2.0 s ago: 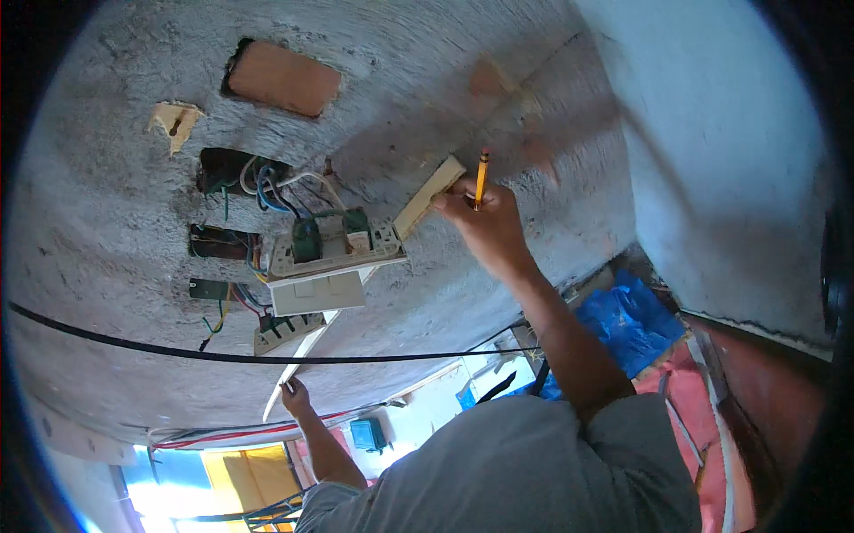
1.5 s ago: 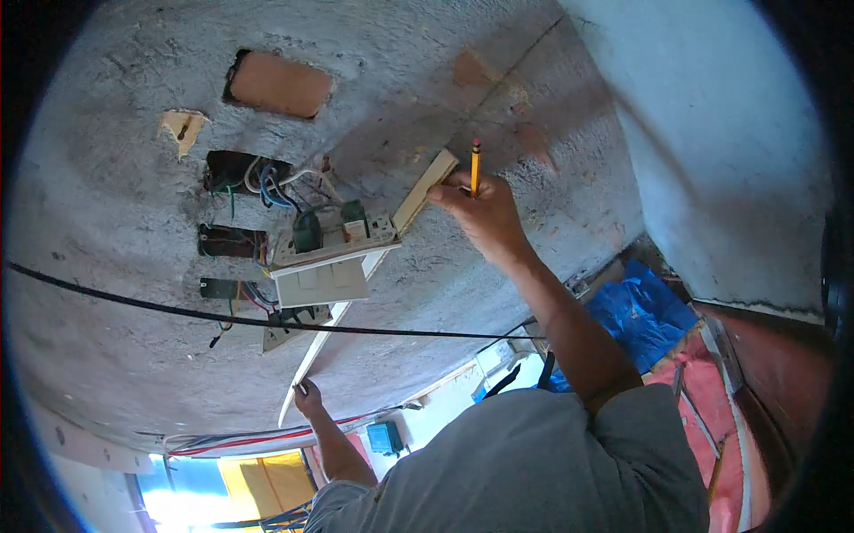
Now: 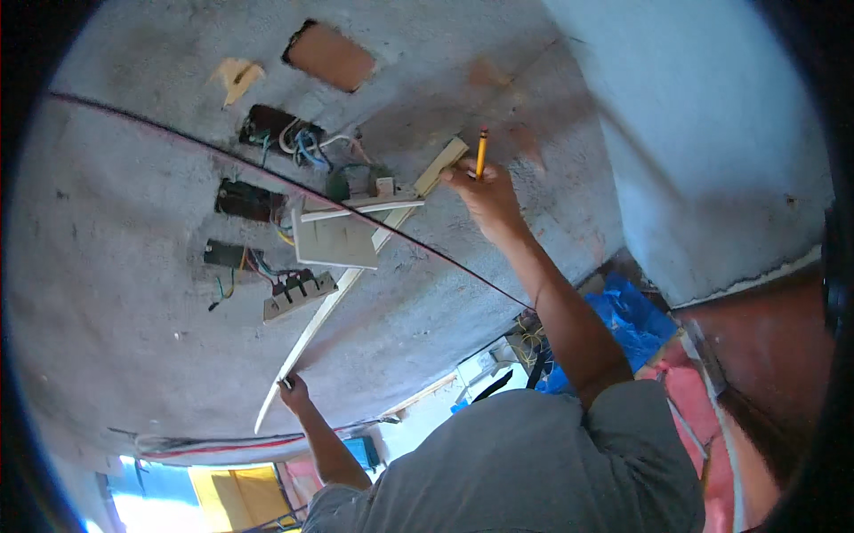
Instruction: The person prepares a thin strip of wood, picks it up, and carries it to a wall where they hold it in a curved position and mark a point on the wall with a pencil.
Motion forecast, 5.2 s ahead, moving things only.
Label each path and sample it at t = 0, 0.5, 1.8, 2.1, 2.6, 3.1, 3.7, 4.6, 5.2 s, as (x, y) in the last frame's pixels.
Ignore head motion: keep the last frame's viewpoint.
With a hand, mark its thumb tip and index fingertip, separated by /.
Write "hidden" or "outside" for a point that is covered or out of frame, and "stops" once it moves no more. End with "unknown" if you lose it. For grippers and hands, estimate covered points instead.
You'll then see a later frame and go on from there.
long thin wooden strip: (339, 289) (333, 303) (295, 362) (291, 363) (279, 378) (282, 372) (275, 387) (263, 404) (267, 402)
yellow pencil: (480, 155) (514, 120) (316, 323) (320, 314) (319, 315) (329, 304) (316, 338) (275, 388) (272, 394)
left hand: (287, 371)/(280, 373) (286, 371)/(286, 367) (270, 405)/(282, 400) (266, 403)/(269, 401) (263, 409)/(265, 404) (260, 409)/(263, 405) (259, 411)/(262, 408) (249, 422)/(255, 417) (253, 418)/(257, 413)
right hand: (445, 174)/(441, 171) (482, 163)/(477, 142) (310, 330)/(319, 329) (313, 320)/(324, 321) (312, 317)/(326, 308) (325, 301)/(337, 299) (311, 332)/(324, 330) (276, 385)/(281, 382) (273, 389)/(280, 388)

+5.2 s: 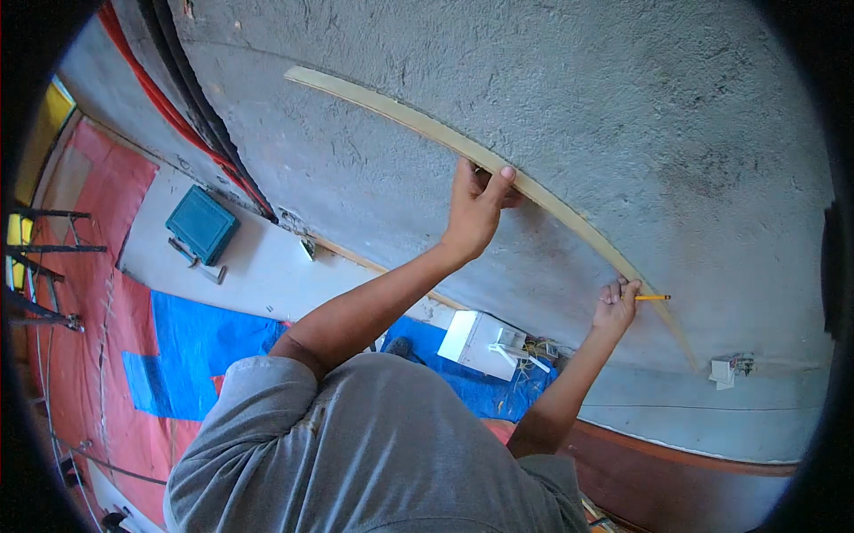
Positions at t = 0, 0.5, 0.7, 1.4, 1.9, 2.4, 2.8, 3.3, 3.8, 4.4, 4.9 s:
long thin wooden strip: (559, 209) (553, 207) (555, 206) (552, 206) (547, 197) (540, 193) (533, 186) stops
yellow pencil: (650, 297) (649, 298) (651, 297) (651, 299) (622, 320) (555, 199) (545, 200) stops
left hand: (510, 166)/(499, 158) (508, 168)/(499, 158) (518, 176)/(503, 162) (519, 179)/(505, 163) (523, 180)/(507, 169) (520, 181)/(509, 170) (525, 187)/(512, 173) (527, 189)/(512, 173) (527, 190)/(511, 171) stops
right hand: (640, 281)/(629, 278) (641, 283)/(628, 281) (642, 284)/(628, 280) (641, 285)/(629, 279) (643, 309)/(626, 300) (531, 169)/(524, 173) (511, 168)/(511, 165) stops

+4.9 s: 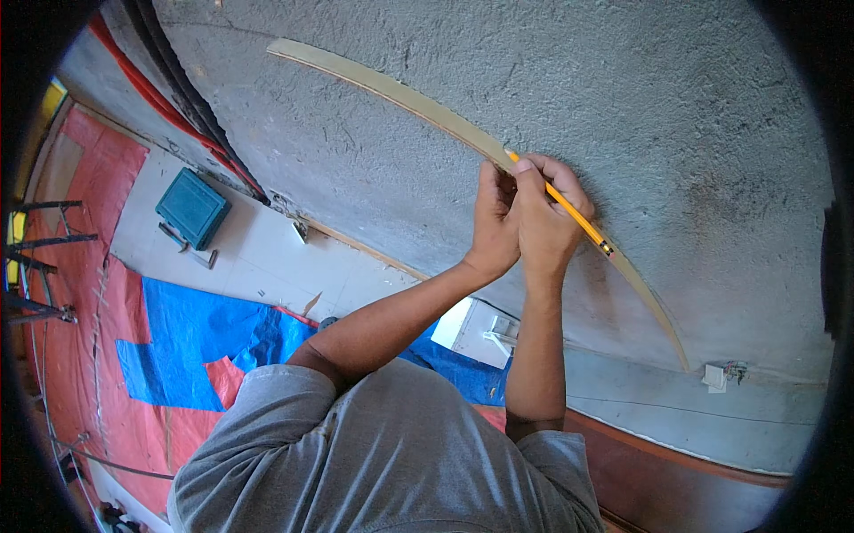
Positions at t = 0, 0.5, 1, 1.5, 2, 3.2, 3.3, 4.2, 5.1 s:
long thin wooden strip: (546, 187) (547, 186) (547, 188) (547, 188) (548, 187) (583, 218) (584, 224) (441, 272) (618, 325)
yellow pencil: (562, 201) (561, 202) (561, 202) (560, 202) (560, 203) (662, 318) (661, 322) hidden hidden
left hand: (542, 194)/(523, 163) (543, 196)/(526, 162) (541, 192)/(525, 163) (543, 193)/(526, 164) (543, 193)/(524, 163) (535, 172)/(519, 153) (530, 177)/(515, 159) (395, 258)/(404, 232) (705, 419)/(714, 382)
right hand: (527, 163)/(526, 160) (527, 164)/(528, 159) (528, 164)/(528, 160) (528, 164)/(529, 160) (526, 164)/(528, 162) (660, 299)/(647, 297) (654, 299)/(644, 300) (500, 364)/(497, 364) (501, 376)/(483, 385)

